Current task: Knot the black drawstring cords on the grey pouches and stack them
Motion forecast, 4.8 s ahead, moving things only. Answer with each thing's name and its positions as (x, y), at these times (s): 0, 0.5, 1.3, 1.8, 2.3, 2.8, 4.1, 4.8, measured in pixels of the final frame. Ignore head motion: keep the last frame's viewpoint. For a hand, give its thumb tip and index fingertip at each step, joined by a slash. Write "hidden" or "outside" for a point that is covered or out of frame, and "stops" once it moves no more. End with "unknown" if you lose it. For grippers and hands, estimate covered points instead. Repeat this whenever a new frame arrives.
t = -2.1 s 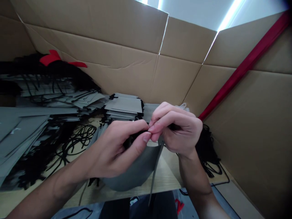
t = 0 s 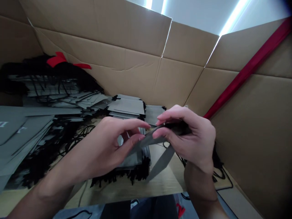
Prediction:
grey INTEX drawstring pouch: (142, 139) (145, 134) (137, 168) (140, 165) (142, 167) (141, 166) (142, 159) (142, 170)
grey INTEX drawstring pouch: (162, 161) (164, 157) (169, 168) (170, 170) (170, 169) (168, 170) (163, 166) (162, 165)
left hand: (144, 134)/(152, 132) (149, 131)/(158, 123) (156, 129)/(159, 130) (158, 133)/(160, 139) (156, 132)/(155, 144) (162, 137)/(155, 136) (144, 137)/(151, 139) (145, 133)/(149, 133)
right hand: (152, 130)/(159, 124) (154, 127)/(161, 119) (152, 128)/(157, 119) (155, 126)/(159, 127) (158, 124)/(156, 119) (154, 134)/(165, 131) (158, 132)/(156, 133) (155, 131)/(156, 129)

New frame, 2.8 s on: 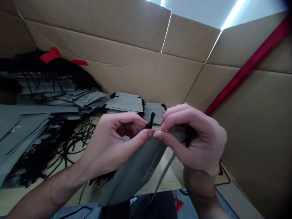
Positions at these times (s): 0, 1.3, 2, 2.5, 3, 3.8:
grey INTEX drawstring pouch: (137, 167) (138, 159) (138, 171) (138, 166) (142, 150) (141, 185)
grey INTEX drawstring pouch: (165, 170) (160, 166) (159, 165) (159, 165) (156, 158) (179, 180)
left hand: (159, 136)/(152, 135) (141, 136)/(148, 138) (142, 132)/(145, 132) (143, 132)/(145, 130) (152, 130)/(148, 140) (145, 147)/(137, 165)
right hand: (151, 134)/(162, 130) (156, 131)/(153, 132) (152, 130)/(153, 128) (154, 130)/(154, 129) (158, 125)/(160, 120) (147, 162)/(157, 145)

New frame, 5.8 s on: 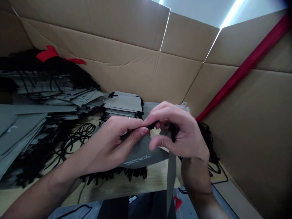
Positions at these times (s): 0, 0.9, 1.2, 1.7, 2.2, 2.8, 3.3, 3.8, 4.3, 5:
grey INTEX drawstring pouch: (139, 153) (139, 163) (142, 157) (138, 167) (129, 169) (134, 162) (137, 163) (139, 146) (133, 110) (121, 140)
grey INTEX drawstring pouch: (171, 176) (180, 176) (171, 179) (175, 177) (162, 175) (163, 173) (162, 170) (173, 168) (164, 146) (163, 168)
left hand: (147, 130)/(146, 144) (145, 137)/(136, 151) (144, 134)/(143, 147) (144, 136)/(142, 147) (147, 128)/(145, 135) (146, 126)/(147, 129) (147, 135)/(142, 147) (134, 111)/(138, 121) (117, 109)/(118, 108) (94, 160)/(111, 143)
right hand: (142, 145)/(146, 128) (142, 166)/(148, 130) (136, 150)/(147, 132) (142, 142)/(146, 125) (141, 129)/(149, 120) (144, 127)/(148, 117) (150, 123)/(154, 126) (144, 146)/(153, 131) (158, 116)/(156, 118) (141, 167)/(129, 152)

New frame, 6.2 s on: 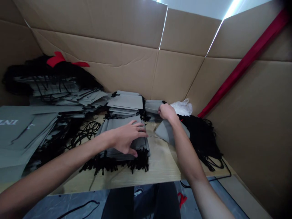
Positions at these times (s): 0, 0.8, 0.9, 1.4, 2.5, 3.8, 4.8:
grey INTEX drawstring pouch: (166, 132) (185, 148) (183, 146) (167, 151) (171, 157) (165, 155) (172, 154)
grey INTEX drawstring pouch: (125, 135) (146, 121) (138, 143) (139, 154) (139, 149) (136, 154) (137, 141)
left hand: (137, 156)/(149, 138) (135, 92)/(132, 98) (144, 104)/(142, 109) (151, 121)/(148, 133) (144, 132)/(144, 136) (143, 129)/(144, 127) (153, 125)/(149, 110)
right hand: (157, 114)/(159, 110) (174, 111)/(176, 116) (172, 111)/(173, 109) (157, 118)/(155, 119) (155, 127)/(151, 127) (155, 129)/(154, 126) (146, 115)/(151, 116)

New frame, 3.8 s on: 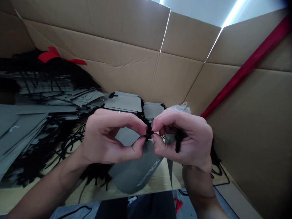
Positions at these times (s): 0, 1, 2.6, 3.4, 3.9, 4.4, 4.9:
grey INTEX drawstring pouch: (170, 170) (178, 170) (172, 170) (174, 176) (175, 162) (177, 161) (178, 167)
grey INTEX drawstring pouch: (137, 169) (137, 152) (136, 181) (136, 188) (139, 183) (143, 163) (151, 169)
left hand: (144, 137)/(146, 136) (155, 133)/(152, 117) (147, 142)/(139, 155) (147, 144)/(132, 159) (149, 133)/(154, 135) (150, 132)/(153, 132) (143, 145)/(150, 145)
right hand: (157, 137)/(157, 135) (148, 122)/(153, 123) (143, 152)/(153, 141) (160, 147)/(157, 142) (150, 136)/(162, 126) (158, 132)/(160, 131) (158, 139)/(157, 138)

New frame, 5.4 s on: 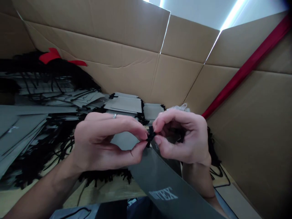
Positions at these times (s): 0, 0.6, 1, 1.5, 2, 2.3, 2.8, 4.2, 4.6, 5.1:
grey INTEX drawstring pouch: (174, 167) (172, 163) (177, 173) (171, 155) (171, 155) (173, 157) (165, 188) hidden (181, 167) (179, 171)
grey INTEX drawstring pouch: (161, 186) (159, 180) (141, 180) (145, 164) (149, 165) (152, 173) (130, 182) (147, 185) (148, 179) (153, 173)
left hand: (146, 141)/(143, 140) (146, 135)/(149, 130) (157, 143)/(155, 153) (160, 138)/(155, 137) (154, 133)/(154, 138) (161, 134)/(157, 130) (158, 115)/(139, 119) (163, 143)/(158, 145) (157, 134)/(152, 149) (153, 142)/(145, 155)
right hand: (155, 139)/(157, 136) (156, 132)/(157, 129) (148, 150)/(152, 129) (144, 140)/(153, 132) (147, 134)/(154, 134) (149, 134)/(156, 135) (126, 151)/(139, 149) (152, 137)/(155, 142) (148, 142)/(160, 138) (152, 154)/(163, 137)

